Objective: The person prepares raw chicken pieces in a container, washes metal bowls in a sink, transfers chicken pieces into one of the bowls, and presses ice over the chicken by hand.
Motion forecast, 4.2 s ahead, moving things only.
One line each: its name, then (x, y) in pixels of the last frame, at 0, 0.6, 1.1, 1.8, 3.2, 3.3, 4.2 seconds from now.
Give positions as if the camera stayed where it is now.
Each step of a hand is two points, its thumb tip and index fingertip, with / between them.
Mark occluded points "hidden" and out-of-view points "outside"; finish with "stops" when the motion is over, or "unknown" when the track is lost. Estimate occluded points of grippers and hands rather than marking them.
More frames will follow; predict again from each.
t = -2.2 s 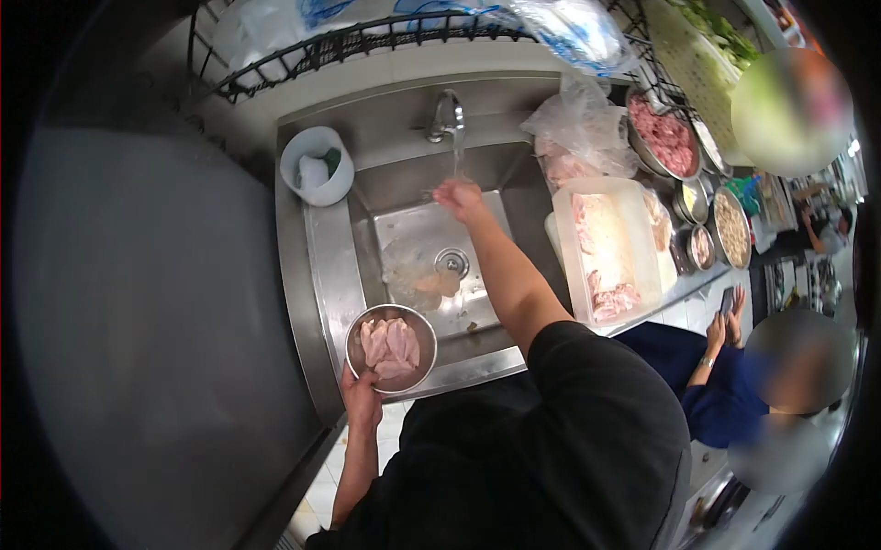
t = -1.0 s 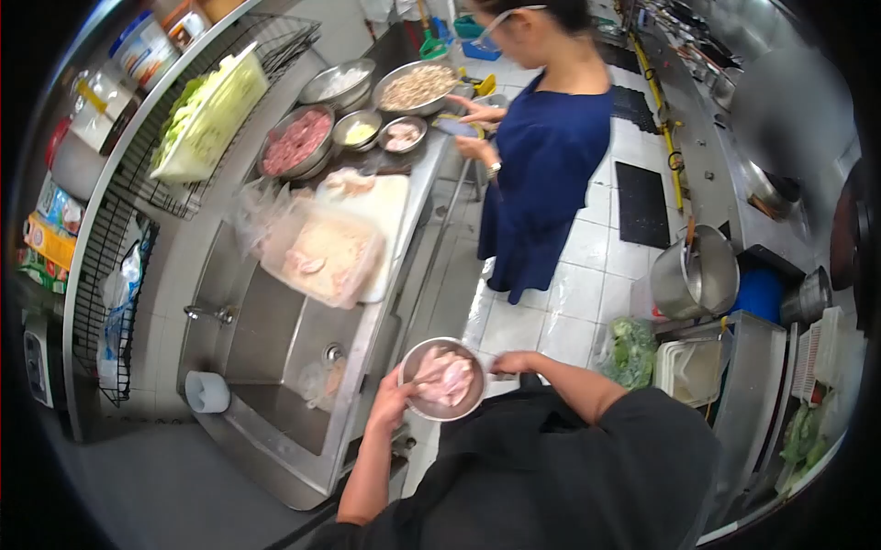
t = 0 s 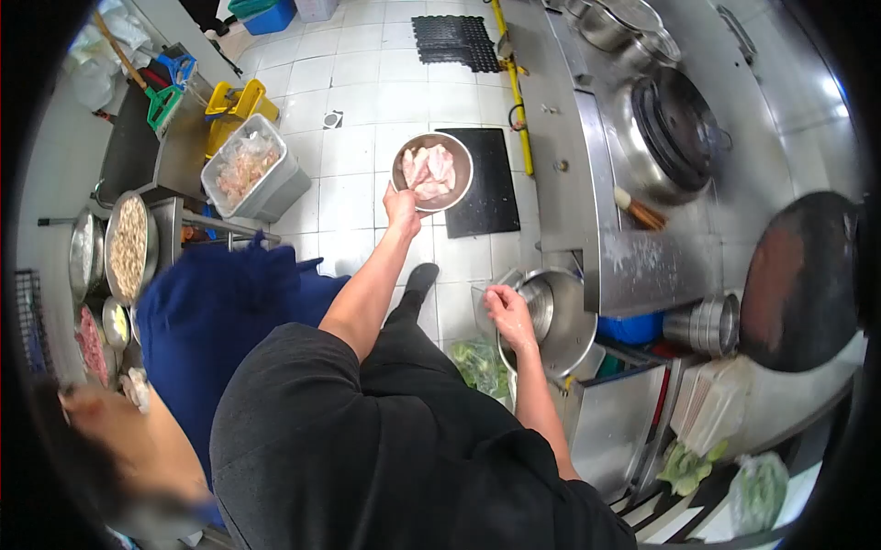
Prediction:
small metal bowl of raw chicken pieces: (432, 172) (365, 26) (273, 106) outside (137, 20) (135, 28) outside
left hand: (419, 198)/(407, 171) (352, 43)/(349, 32) (284, 119)/(271, 103) (236, 1)/(235, 2) (133, 23)/(134, 26) (131, 29)/(133, 31) outside
right hand: (488, 294)/(487, 290) (532, 229)/(536, 235) outside outside outside outside outside

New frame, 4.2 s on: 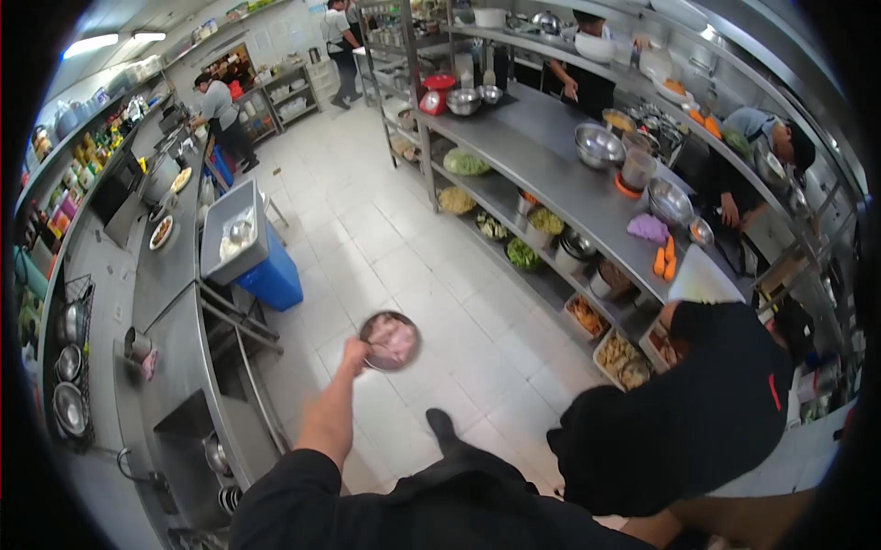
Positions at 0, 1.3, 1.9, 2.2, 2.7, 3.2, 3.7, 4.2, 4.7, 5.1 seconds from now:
small metal bowl of raw chicken pieces: (390, 340) (337, 198) (346, 178) (364, 149) (364, 114) (373, 139) (415, 158) (489, 231) (470, 209) (452, 186)
left hand: (371, 351)/(371, 346) (331, 200)/(331, 204) (342, 176)/(340, 181) (357, 149)/(357, 152) (359, 116)/(358, 116) (361, 141)/(368, 140) (400, 159)/(412, 156) (479, 223)/(489, 222) (453, 203)/(471, 197) (435, 185)/(455, 180)
right hand: (560, 461)/(558, 467) (394, 142)/(397, 145) (396, 122)/(401, 119) (399, 108)/(405, 105) (370, 110)/(371, 108) (362, 142)/(367, 130) (405, 157)/(413, 141) (473, 237)/(486, 223) (454, 214)/(466, 205) (440, 188)/(455, 169)

